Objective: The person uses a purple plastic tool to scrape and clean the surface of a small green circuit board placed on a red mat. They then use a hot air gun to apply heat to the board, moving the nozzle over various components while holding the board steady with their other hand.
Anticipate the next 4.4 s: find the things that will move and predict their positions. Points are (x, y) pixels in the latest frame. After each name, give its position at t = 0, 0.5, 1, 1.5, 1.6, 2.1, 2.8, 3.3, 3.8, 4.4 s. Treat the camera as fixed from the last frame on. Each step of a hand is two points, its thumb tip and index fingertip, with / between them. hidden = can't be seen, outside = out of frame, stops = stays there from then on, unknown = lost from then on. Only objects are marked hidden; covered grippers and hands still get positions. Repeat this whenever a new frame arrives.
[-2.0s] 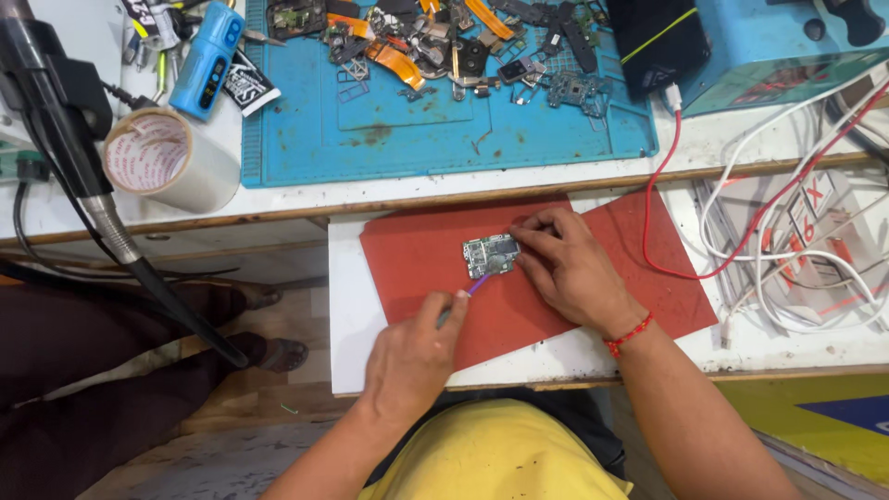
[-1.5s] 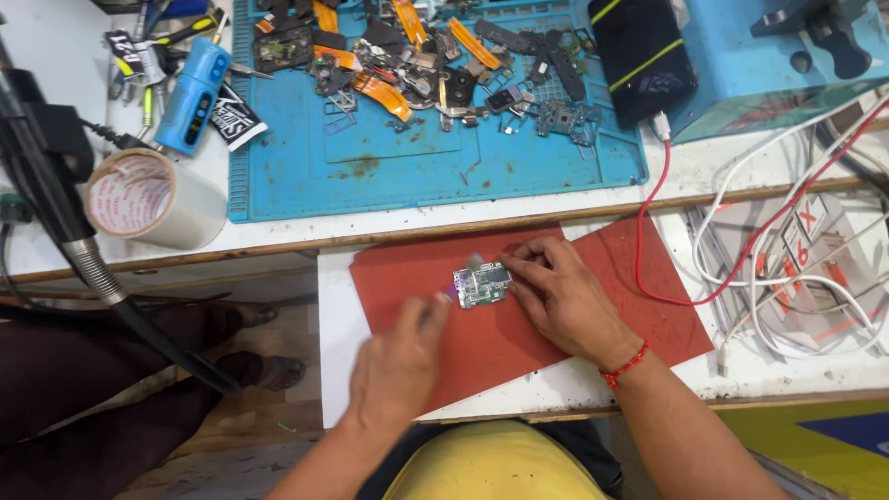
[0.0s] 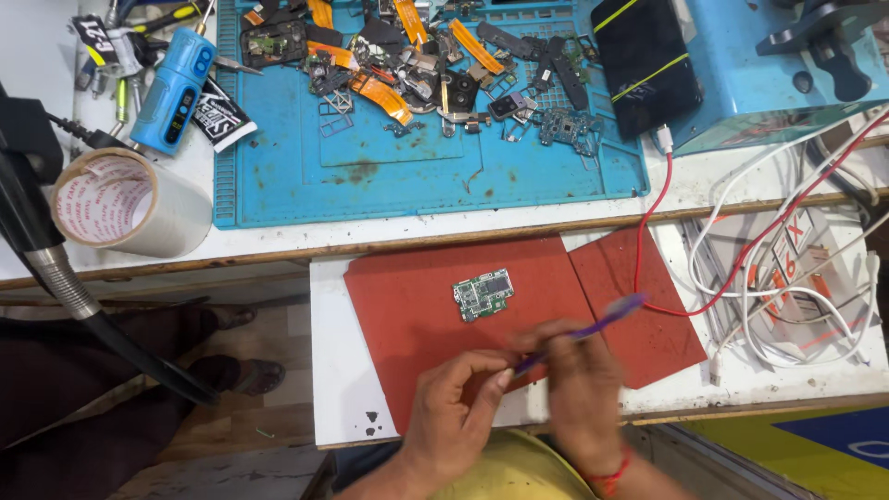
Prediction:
purple toothbrush: (563, 340) (497, 317) (507, 284) (510, 293) (488, 314) (490, 304) (495, 306) (507, 307) (505, 297) (501, 304)
small green circuit board: (483, 294) (481, 295) (479, 301) (479, 301) (479, 297) (477, 300) (485, 296) (476, 316) (482, 305) (482, 300)
left hand: (502, 380)/(502, 372) (474, 326)/(449, 287) (475, 332)/(442, 296) (473, 331)/(448, 297) (470, 329)/(446, 293) (471, 328)/(445, 293) (479, 324)/(450, 292) (477, 345)/(445, 305) (476, 336)/(447, 294) (477, 330)/(447, 289)
right hand: (554, 333)/(541, 324) (532, 360)/(491, 306) (542, 329)/(516, 280) (544, 347)/(521, 289) (532, 372)/(495, 310) (523, 348)/(494, 301) (539, 352)/(499, 303) (540, 357)/(508, 300) (542, 349)/(505, 288) (538, 348)/(500, 299)

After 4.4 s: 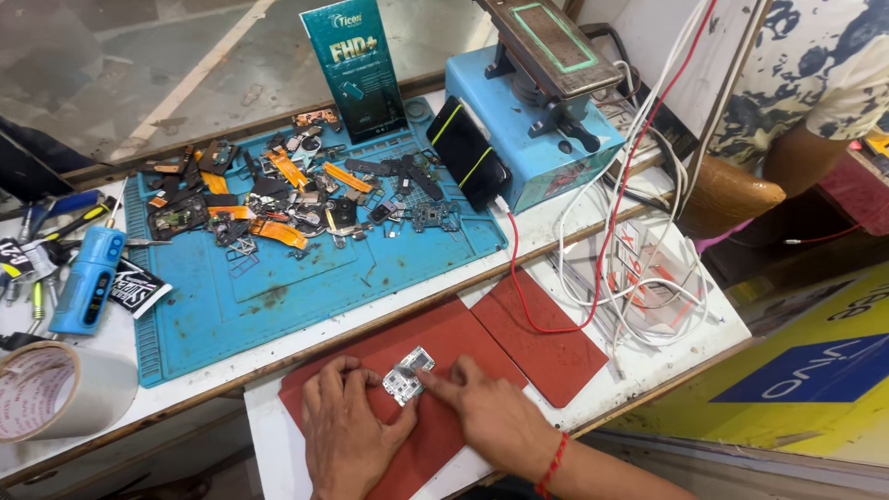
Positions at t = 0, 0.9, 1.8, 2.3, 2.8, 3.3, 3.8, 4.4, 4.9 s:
purple toothbrush: (420, 374) (419, 371) (482, 338) (498, 349) (493, 364) stops
small green circuit board: (407, 376) (409, 378) (404, 388) (404, 388) (404, 388) (404, 388) (409, 398) (397, 398) (405, 398)
black hot air gun with hose: outside outside outside outside (345, 460) outside (279, 478) outside (290, 493)
left hand: (410, 406)/(373, 376) (412, 406)/(376, 384) outside outside outside (280, 471)/(303, 425) (297, 441)/(322, 416) (294, 454)/(308, 425) (325, 447)/(335, 422)
right hand: (465, 404)/(422, 370) (468, 398)/(426, 364) (487, 370)/(488, 328) (479, 386)/(483, 348) (396, 435)/(380, 406) (412, 437)/(412, 372) (447, 397)/(414, 370) (431, 404)/(404, 368) (436, 395)/(412, 371)

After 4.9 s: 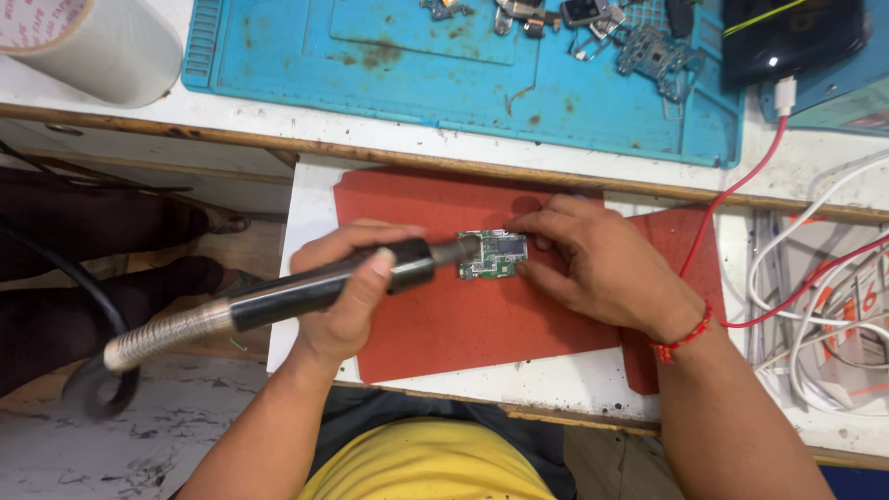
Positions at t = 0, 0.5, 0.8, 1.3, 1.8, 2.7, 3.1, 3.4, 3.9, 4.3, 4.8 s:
small green circuit board: (492, 254) (485, 249) (485, 246) (482, 247) (480, 247) (488, 245) (479, 238) stops
black hot air gun with hose: (333, 283) (347, 298) (336, 285) (330, 279) (339, 284) (333, 273) (350, 293) (333, 277) (340, 280) (320, 275) (340, 280)
left hand: (387, 258)/(407, 236) (401, 282)/(417, 255) (386, 258)/(402, 231) (374, 246)/(389, 222) (390, 260)/(403, 237) (376, 242)/(395, 224) (393, 261)/(406, 238) (381, 245)/(395, 222) (387, 257)/(401, 228) (363, 240)/(381, 215) (387, 250)/(403, 229)
right hand: (527, 271)/(513, 230) (522, 266)/(516, 224) (522, 257)/(512, 216) (521, 256)/(514, 215) (516, 256)/(509, 217) (526, 253)/(520, 214) (516, 253)/(508, 214) stops

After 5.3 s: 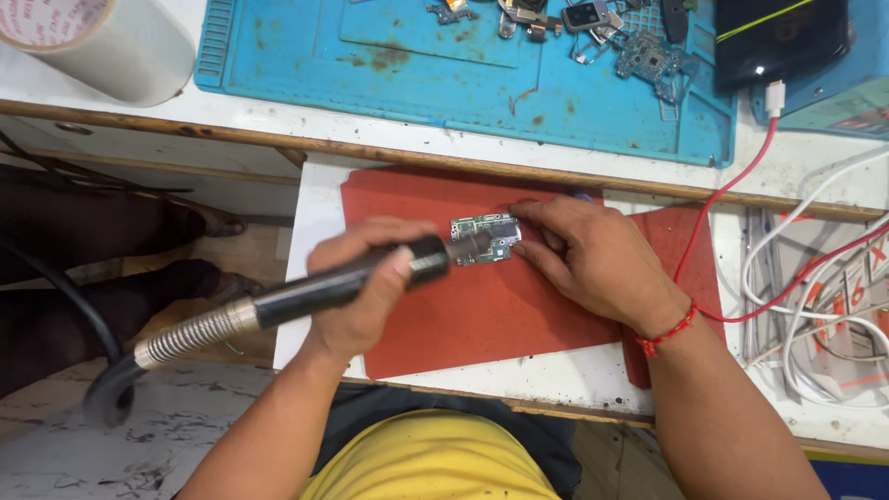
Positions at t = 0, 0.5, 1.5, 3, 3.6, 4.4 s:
black hot air gun with hose: (353, 282) (363, 298) (362, 295) (350, 277) (353, 273) (355, 282)
left hand: (404, 260)/(418, 234) (420, 281)/(429, 252) (422, 275)/(431, 247) (403, 252)/(415, 226) (404, 244)/(415, 216) (410, 261)/(422, 232)

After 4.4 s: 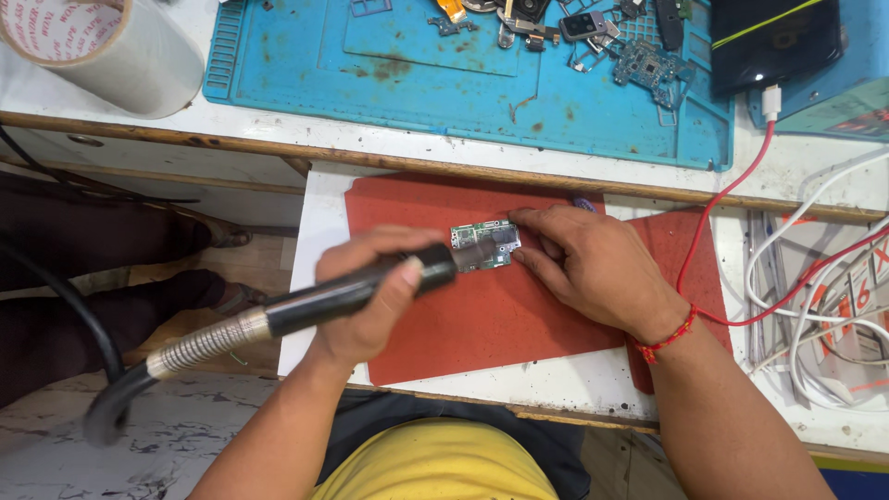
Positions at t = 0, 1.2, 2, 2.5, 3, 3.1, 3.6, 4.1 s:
black hot air gun with hose: (361, 290) (367, 297) (350, 277) (353, 280) (361, 294) (348, 281) (344, 278) (356, 290)
left hand: (415, 269)/(426, 241) (424, 278)/(432, 251) (398, 245)/(406, 220) (400, 252)/(410, 230) (419, 273)/(428, 246) (398, 249)/(403, 224) (396, 250)/(407, 231) (408, 267)/(420, 244)

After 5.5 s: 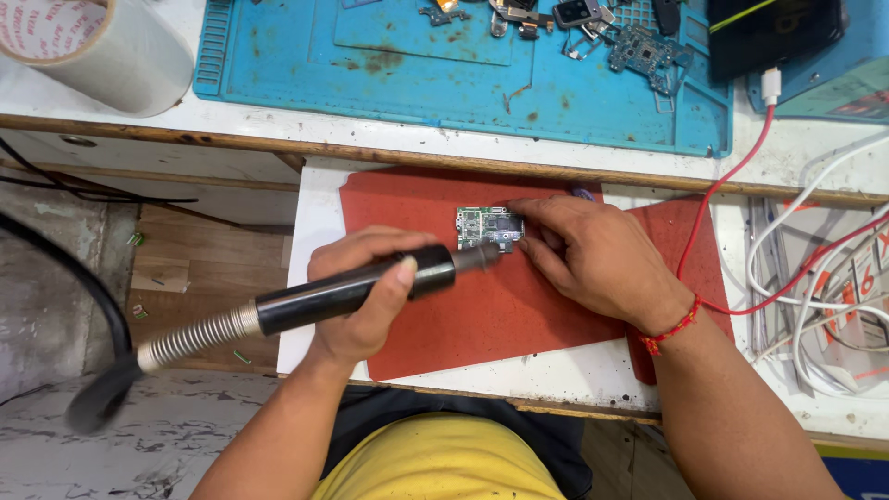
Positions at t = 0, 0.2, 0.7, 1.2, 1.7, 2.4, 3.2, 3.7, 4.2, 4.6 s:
black hot air gun with hose: (357, 289) (361, 288) (355, 286) (348, 269) (359, 284) (364, 291) (337, 268) (345, 273) (362, 288) (359, 275)
left hand: (412, 266)/(424, 241) (419, 274)/(432, 244) (409, 263)/(421, 236) (396, 239)/(401, 213) (418, 269)/(432, 244) (425, 273)/(430, 242) (385, 236)/(391, 211) (395, 250)/(408, 227) (420, 276)/(434, 247) (412, 253)/(423, 224)
right hand: (527, 244)/(513, 205) (528, 240)/(518, 202) (526, 242)/(518, 203) (528, 239)/(518, 202) (526, 236)/(513, 201) (523, 237)/(513, 200) (531, 248)/(517, 202) (532, 231)/(521, 193) stops

